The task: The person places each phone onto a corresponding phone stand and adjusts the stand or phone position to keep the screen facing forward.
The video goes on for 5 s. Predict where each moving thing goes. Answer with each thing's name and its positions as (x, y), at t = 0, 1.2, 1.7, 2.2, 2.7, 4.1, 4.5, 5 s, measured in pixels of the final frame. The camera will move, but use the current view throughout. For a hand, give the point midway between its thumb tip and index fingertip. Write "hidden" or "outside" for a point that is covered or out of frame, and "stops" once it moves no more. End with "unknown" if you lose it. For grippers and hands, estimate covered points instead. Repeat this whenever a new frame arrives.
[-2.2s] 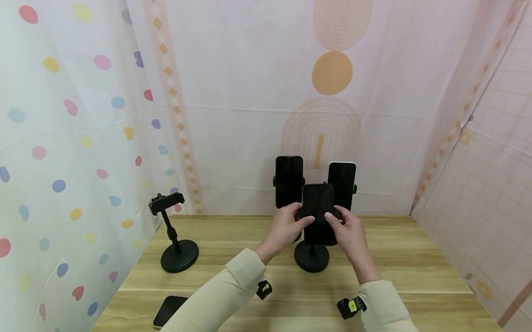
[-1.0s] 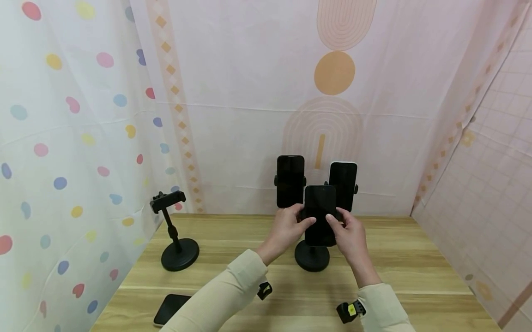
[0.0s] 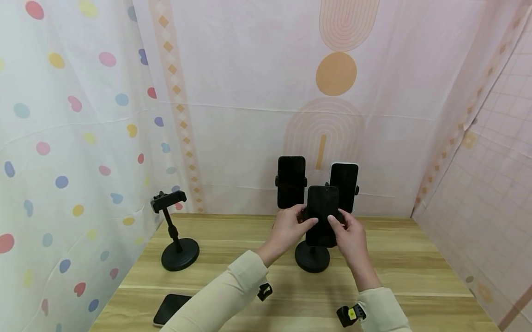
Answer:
left hand: (301, 213) (301, 218) (300, 216) (299, 226) (297, 236) (276, 251) (255, 260) (234, 259)
right hand: (319, 211) (319, 213) (319, 216) (321, 224) (324, 233) (318, 269) (319, 274) (317, 277)

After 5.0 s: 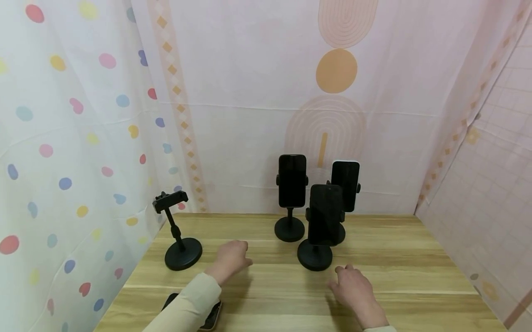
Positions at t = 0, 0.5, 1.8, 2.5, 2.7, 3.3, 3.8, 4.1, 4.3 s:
left hand: (236, 258) (217, 256) (175, 249) (167, 233) (167, 231) (168, 231) (169, 232) (174, 231) (178, 231)

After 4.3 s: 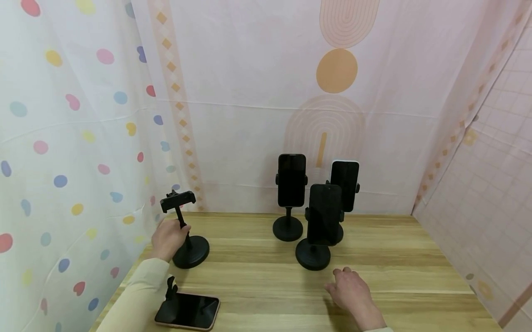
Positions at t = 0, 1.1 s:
black phone stand: (184, 229) (224, 225)
left hand: (176, 230) (215, 227)

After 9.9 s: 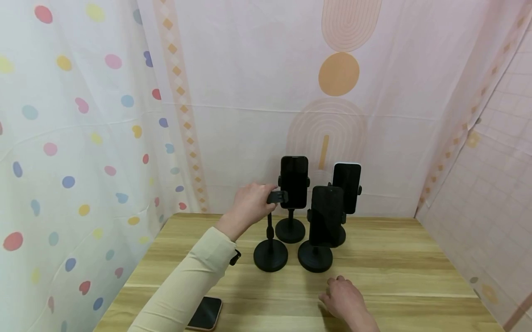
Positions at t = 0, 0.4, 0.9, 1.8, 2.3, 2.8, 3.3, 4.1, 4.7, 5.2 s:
left hand: (264, 198) (266, 193) (258, 192) (243, 208) (229, 233) (219, 250) (213, 256) (199, 263) (188, 268) (177, 274)
right hand: (311, 290) (311, 291) (311, 291) (308, 290) (307, 289) (304, 286) (303, 280) (287, 271) (267, 261) (247, 264)

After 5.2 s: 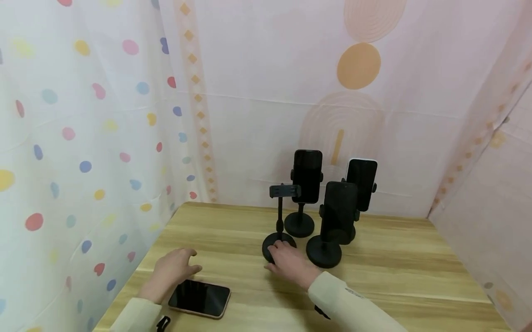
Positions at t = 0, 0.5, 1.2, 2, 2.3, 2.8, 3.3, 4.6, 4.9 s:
smartphone with rose-gold edges: (199, 298) (199, 298) (199, 298) (203, 297) (209, 295) (212, 295) (220, 293) (243, 254) (243, 246)
left hand: (188, 261) (188, 261) (185, 263) (185, 263) (186, 262) (185, 262) (188, 262) (196, 258) (202, 252)
right hand: (256, 255) (234, 261) (206, 296) (206, 300) (211, 301) (211, 298) (218, 299) (239, 261) (239, 252)

